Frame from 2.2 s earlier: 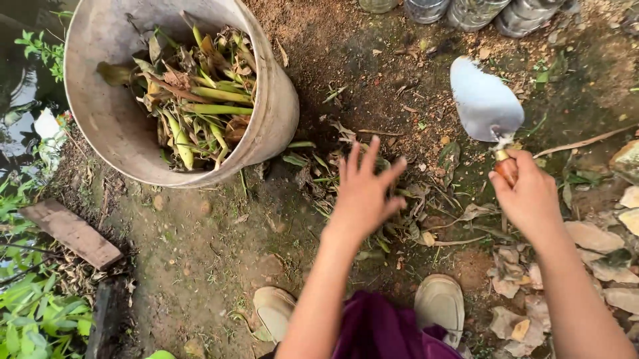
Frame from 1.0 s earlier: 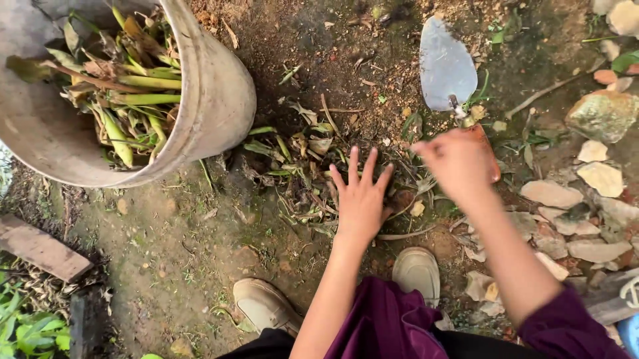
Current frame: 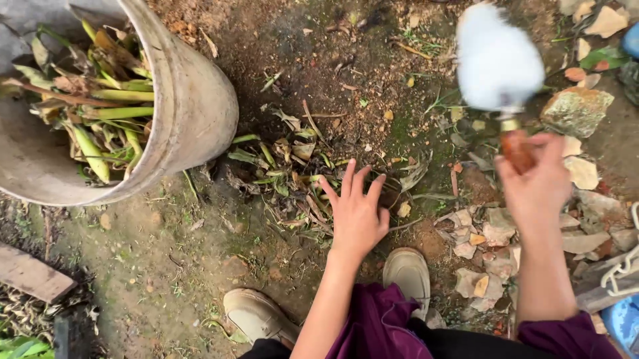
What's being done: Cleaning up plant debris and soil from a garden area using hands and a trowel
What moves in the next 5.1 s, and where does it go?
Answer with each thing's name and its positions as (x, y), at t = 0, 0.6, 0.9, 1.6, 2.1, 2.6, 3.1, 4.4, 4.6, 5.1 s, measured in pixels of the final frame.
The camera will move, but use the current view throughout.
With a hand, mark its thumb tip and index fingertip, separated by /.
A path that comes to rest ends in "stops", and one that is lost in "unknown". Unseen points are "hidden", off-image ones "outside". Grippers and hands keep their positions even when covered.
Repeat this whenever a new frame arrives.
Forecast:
metal trowel with wooden handle: (505, 85) (528, 127) (505, 139) (604, 114) (582, 126) outside (617, 135) (617, 135) (617, 135) (627, 132)
wilted green leaf: (530, 78) (539, 68) stops
left hand: (380, 208)/(382, 178) (406, 147)/(405, 126) (422, 118)/(435, 93) (431, 113)/(447, 113) (445, 130)/(458, 125) (428, 103)/(432, 92) (435, 98)/(437, 102) (318, 165)/(312, 161) (315, 171)/(310, 168) (300, 174)/(299, 169)
right hand: (499, 161)/(528, 143) (528, 189)/(544, 172) (515, 192)/(520, 174) (564, 185)/(603, 166) (550, 194)/(584, 175) (582, 175)/(591, 171) (496, 157)/(507, 150) (501, 125)/(523, 105) (564, 178)/(615, 183) (612, 185)/(617, 196)

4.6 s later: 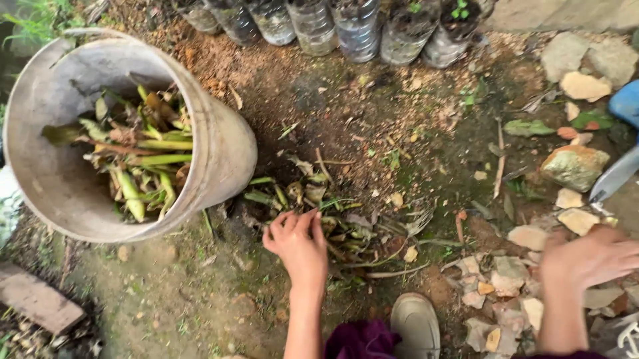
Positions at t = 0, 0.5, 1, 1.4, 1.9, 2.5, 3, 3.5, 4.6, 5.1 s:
metal trowel with wooden handle: (609, 187) (623, 186) (460, 127) (433, 86) (400, 92) (337, 107) (434, 156) (358, 216) (442, 201) (378, 210)
pile of stalks and dead leaves: (324, 214) (324, 214) (324, 214) (324, 214) (324, 214) (324, 214) (324, 214) (316, 237) (294, 208) (297, 200)
left hand: (321, 216)/(316, 212) (307, 218)/(306, 214) (300, 227)/(299, 225) (294, 230)/(295, 229) (294, 232)/(292, 229) (289, 230)/(265, 233) (235, 231)/(215, 217) (261, 232)/(255, 204) (244, 246)/(224, 222) (313, 226)/(257, 216)
right hand: (563, 230)/(612, 238) (615, 237)/(621, 249) (466, 166)/(478, 153) (454, 124)/(450, 104) (421, 134)/(426, 119) (369, 141)/(365, 128) (456, 208)/(454, 216) (392, 259)/(378, 239) (453, 263)/(468, 239) (377, 265)/(388, 240)

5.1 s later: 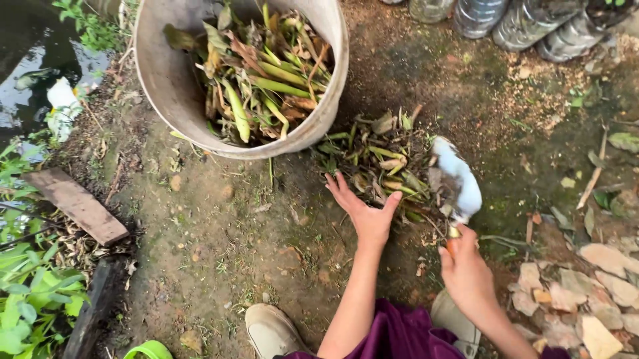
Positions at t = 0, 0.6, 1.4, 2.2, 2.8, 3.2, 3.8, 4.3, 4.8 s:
metal trowel with wooden handle: (459, 194) (422, 186) outside outside (314, 43) (529, 12) (400, 159) (440, 146) (534, 212)
pile of stalks and dead leaves: (384, 165) (387, 174) outside (244, 52) (272, 71) (261, 78) stops
left hand: (398, 193)/(336, 172) (398, 178)/(357, 156) outside (283, 113)/(217, 21) (284, 116)/(245, 55) (225, 74)/(192, 85) (335, 165)/(335, 151) (329, 168)/(336, 159) (317, 168)/(329, 165)
right hand: (445, 249)/(460, 227) (421, 245)/(424, 224) (319, 69)/(328, 0) (343, 38)/(325, 4) (374, 119)/(351, 77) outside/(599, 47) (447, 194)/(428, 174) (462, 195)/(454, 170) (534, 265)/(533, 246)

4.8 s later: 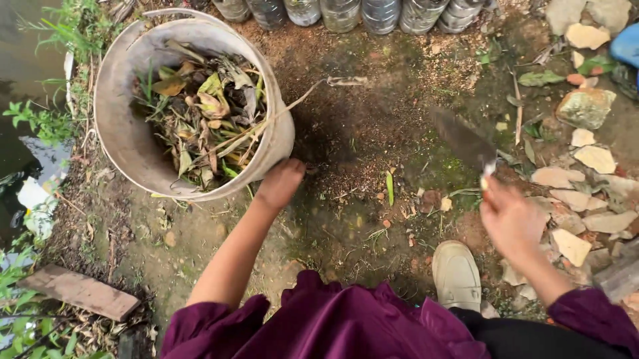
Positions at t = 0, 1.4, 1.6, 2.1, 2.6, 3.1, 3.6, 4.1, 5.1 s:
metal trowel with wooden handle: (474, 152) (459, 208) (434, 213) (404, 198) (207, 60) (177, 44) (179, 85) (216, 113) (245, 90)
left hand: (289, 177)/(299, 170) (409, 230)/(408, 199) (404, 225)/(414, 198) (379, 206)/(399, 188) (211, 109)/(189, 82) (140, 133)/(110, 109) (117, 125)/(92, 107) (197, 180)/(195, 161) (170, 137)/(138, 127)
right hand: (489, 194)/(483, 179) (469, 264)/(469, 239) (446, 265)/(445, 241) (432, 248)/(428, 218) (290, 115)/(265, 64) (214, 49)/(233, 53) (234, 96)/(220, 86) (267, 116)/(276, 114) (330, 104)/(299, 79)

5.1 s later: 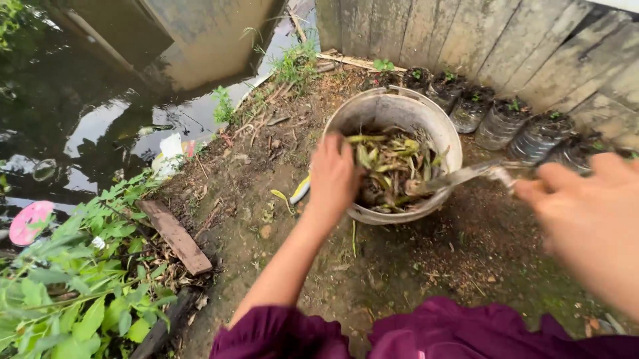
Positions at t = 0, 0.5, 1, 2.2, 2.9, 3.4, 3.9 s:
metal trowel with wooden handle: (474, 174) (483, 143) hidden (578, 299) stops
dry pale twig: outside outside outside outside outside outside (629, 349)
left hand: (363, 170)/(349, 154) (353, 159)/(362, 123) outside (595, 354)/(584, 330) outside/(625, 340) outside (638, 354)/outside
right hand: (546, 214)/(528, 187) (576, 205)/(545, 174) unknown

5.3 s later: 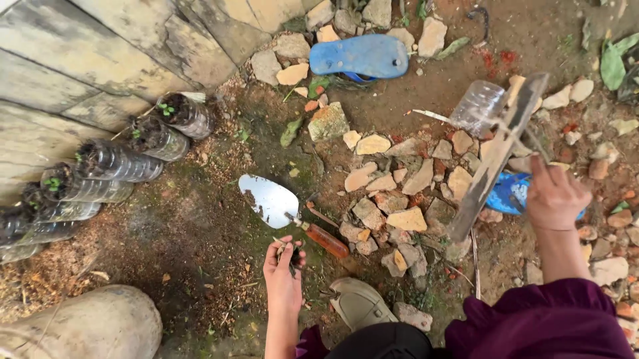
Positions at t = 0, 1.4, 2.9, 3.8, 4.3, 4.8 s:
weathered gray wooden plank: (499, 158) (378, 209) hidden (351, 214) stops
cream plastic clothes hangers: (509, 135) (352, 196) hidden hidden hidden hidden
empty clear cut plastic bottle: (479, 108) (479, 108) hidden (315, 148) (284, 178) (284, 178)
mossy orange-gray rock: (327, 122) (327, 122) hidden hidden (323, 128) (355, 136)
dry pale twig: (288, 253) hidden hidden (290, 267) (269, 277) (269, 270)
left hand: (289, 247)/(291, 242) (392, 225)/(382, 236) (259, 278)/(263, 275) (299, 257)/(300, 247) (274, 268)/(277, 260) (276, 262)/(276, 254)
right hand: (532, 159)/(532, 157) (397, 258)/(394, 246) outside (313, 151)/(327, 119) (291, 114)/(295, 96) (339, 158)/(347, 125)

